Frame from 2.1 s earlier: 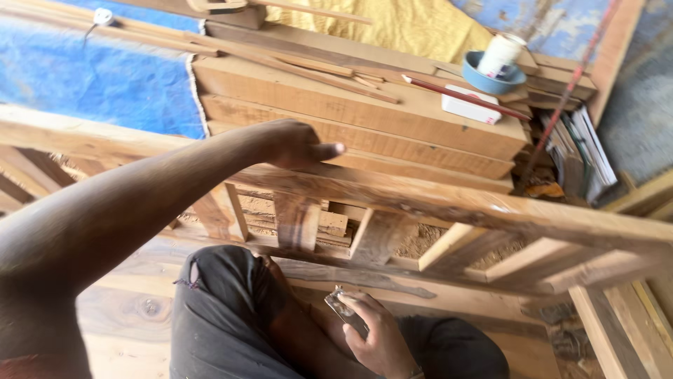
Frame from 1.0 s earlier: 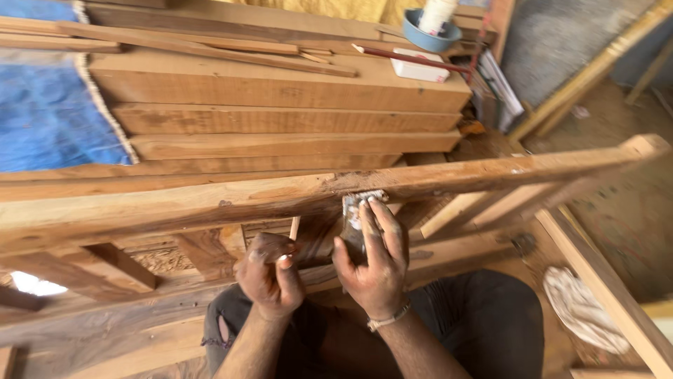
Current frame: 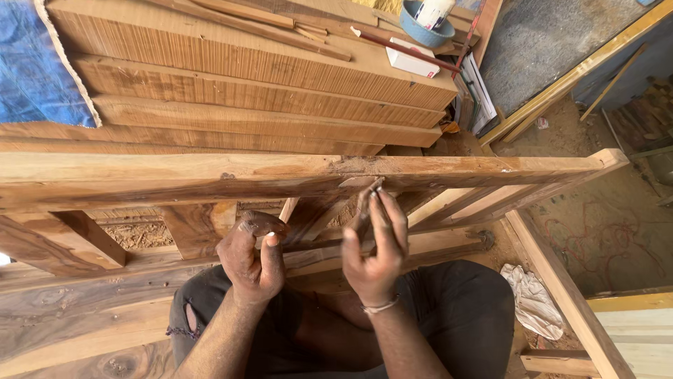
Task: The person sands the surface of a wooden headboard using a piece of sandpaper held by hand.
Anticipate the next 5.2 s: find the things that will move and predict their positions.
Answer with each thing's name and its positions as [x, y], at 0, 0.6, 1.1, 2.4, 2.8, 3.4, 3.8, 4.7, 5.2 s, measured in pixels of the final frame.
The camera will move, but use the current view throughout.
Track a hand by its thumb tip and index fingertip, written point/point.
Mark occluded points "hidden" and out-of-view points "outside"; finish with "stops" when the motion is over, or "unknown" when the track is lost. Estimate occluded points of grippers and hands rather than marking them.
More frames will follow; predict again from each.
flat metal putty scraper with wood filler: [361, 223] [375, 228] [311, 266] [404, 283] [395, 283] [379, 300] [370, 303] [385, 299] [423, 266]
left hand: [274, 228]/[279, 230] [279, 230]/[281, 233] [272, 237]/[276, 238] [282, 278]/[282, 266] [292, 287]/[282, 276] [331, 275]/[328, 267] [338, 290]/[338, 280] [373, 302]/[360, 279] [358, 266]/[358, 260]
right hand: [347, 223]/[372, 193] [377, 205]/[391, 182] [301, 254]/[310, 222] [395, 273]/[393, 243] [390, 270]/[383, 244] [376, 271]/[348, 274] [368, 274]/[338, 283] [386, 270]/[360, 274] [440, 244]/[411, 231]

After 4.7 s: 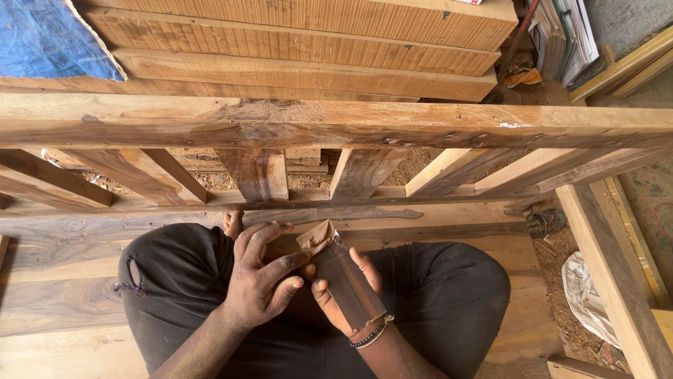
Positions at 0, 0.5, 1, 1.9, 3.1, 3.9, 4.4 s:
flat metal putty scraper with wood filler: [346, 279] [392, 251] [382, 184] [354, 217] [357, 217] [338, 217] [358, 200]
left hand: [307, 283]/[304, 254] [300, 240]/[296, 233] [301, 245]/[290, 244] [296, 268]/[288, 260] [299, 267]/[290, 259] [305, 289]/[299, 282] [304, 321]/[304, 297]
right hand: [356, 247]/[322, 247] [419, 227]/[388, 206] [361, 175]/[398, 149] [341, 206]/[365, 174] [345, 204]/[369, 176] [324, 209]/[345, 181] [354, 185]/[380, 153]

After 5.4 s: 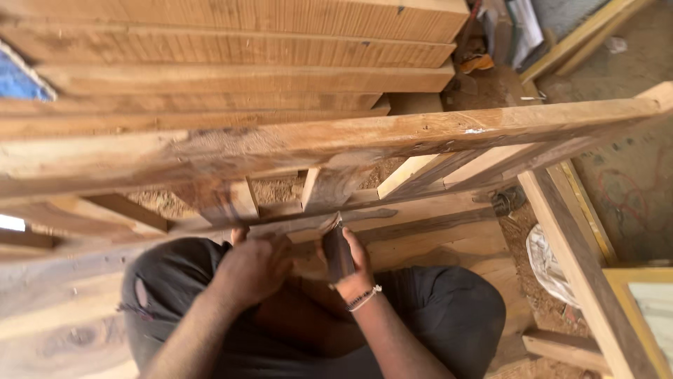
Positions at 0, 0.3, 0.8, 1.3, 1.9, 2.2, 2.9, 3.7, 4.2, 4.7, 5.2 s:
flat metal putty scraper with wood filler: [339, 251] [329, 249] [320, 242] [331, 247] [331, 255] [311, 252] [310, 254] [290, 245] [314, 246] [322, 254] [336, 224]
left hand: [292, 265]/[284, 251] [293, 260]/[284, 243] [284, 265]/[267, 256] [283, 262]/[272, 251] [278, 254]/[266, 240] [275, 252]/[260, 247] [271, 252]/[254, 249] [272, 258]/[254, 254] [274, 260]/[254, 258] [277, 267]/[262, 258] [282, 273]/[268, 264]
right hand: [346, 226]/[330, 229] [346, 231]/[332, 228] [337, 219]/[324, 221] [345, 224]/[333, 225] [342, 233]/[335, 223] [323, 229]/[312, 222] [322, 231]/[311, 228] [304, 226]/[302, 214] [327, 221]/[308, 221] [313, 239]/[320, 212] [319, 219]/[333, 202]

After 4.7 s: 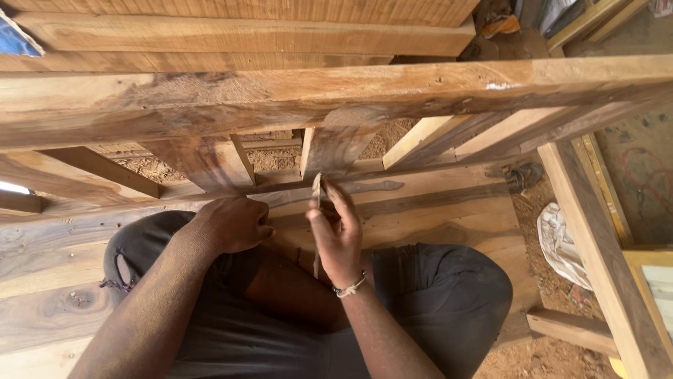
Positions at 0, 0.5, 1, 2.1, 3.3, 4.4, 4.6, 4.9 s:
flat metal putty scraper with wood filler: [319, 223] [337, 192] [338, 198] [348, 181] [337, 210] [352, 178] [350, 179] [351, 184]
left hand: [272, 235]/[257, 226] [276, 242]/[262, 232] [275, 247]/[262, 234] [275, 245]/[261, 237] [277, 252]/[266, 233] stops
right hand: [310, 207]/[319, 177] [319, 186]/[334, 167] [325, 196]/[344, 171] [332, 179]/[347, 161] [353, 197]/[342, 172] [347, 180]/[365, 163] [341, 180]/[358, 163] [336, 181]/[356, 166]

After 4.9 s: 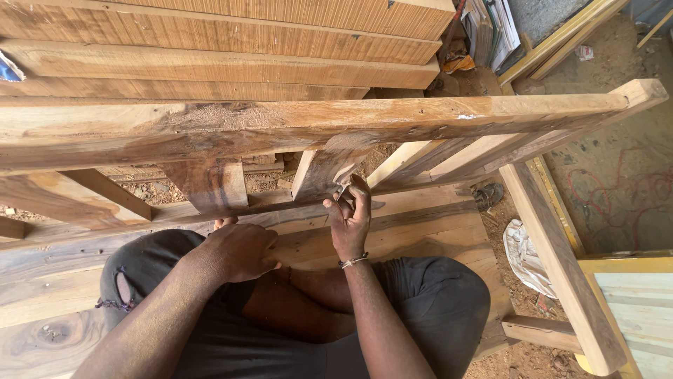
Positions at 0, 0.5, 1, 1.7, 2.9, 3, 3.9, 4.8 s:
flat metal putty scraper with wood filler: [341, 202] [335, 208] [350, 206] [333, 212] [326, 200] [323, 208] [363, 214] [345, 203]
left hand: [278, 265]/[267, 250] [276, 266]/[261, 253] [272, 270]/[263, 250] [274, 266]/[264, 251] [271, 270]/[263, 248] [270, 271]/[260, 255] [273, 270]/[263, 253] [267, 272]/[258, 252]
right hand: [327, 199]/[344, 186] [314, 202]/[343, 188] [331, 210]/[352, 185] [319, 211]/[331, 190] [311, 199]/[321, 176] [312, 213]/[324, 186] [382, 193]/[365, 183] [329, 203]/[336, 186]

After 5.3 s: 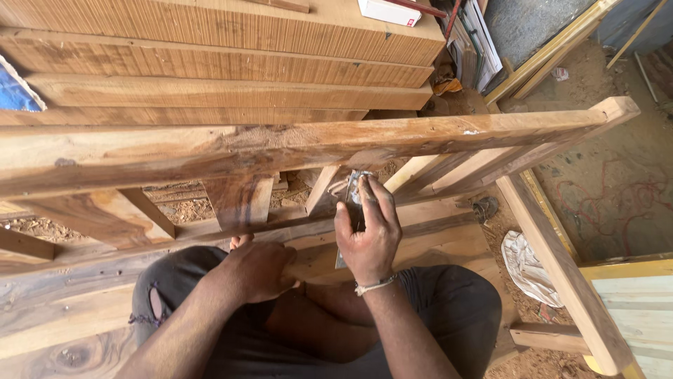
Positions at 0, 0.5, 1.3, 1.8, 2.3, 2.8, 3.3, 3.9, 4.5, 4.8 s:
flat metal putty scraper with wood filler: [352, 217] [331, 230] [352, 218] [364, 225] [358, 203] [370, 218] [334, 227] [351, 221] [358, 236] [348, 250]
left hand: [294, 286]/[284, 267] [299, 287]/[287, 269] [300, 282]/[290, 265] [298, 280]/[287, 264] [298, 277]/[289, 261] [299, 287]/[291, 266] [300, 288]/[292, 268] [301, 274]/[294, 256] [300, 273]/[292, 257] [302, 277]/[294, 262]
right hand: [343, 203]/[362, 178] [320, 218]/[335, 197] [345, 219]/[356, 196] [355, 227]/[361, 197] [344, 206]/[353, 186] [362, 208]/[380, 184] [326, 216]/[342, 193] [343, 210]/[353, 188] [347, 225]/[368, 183] [337, 243]/[345, 226]

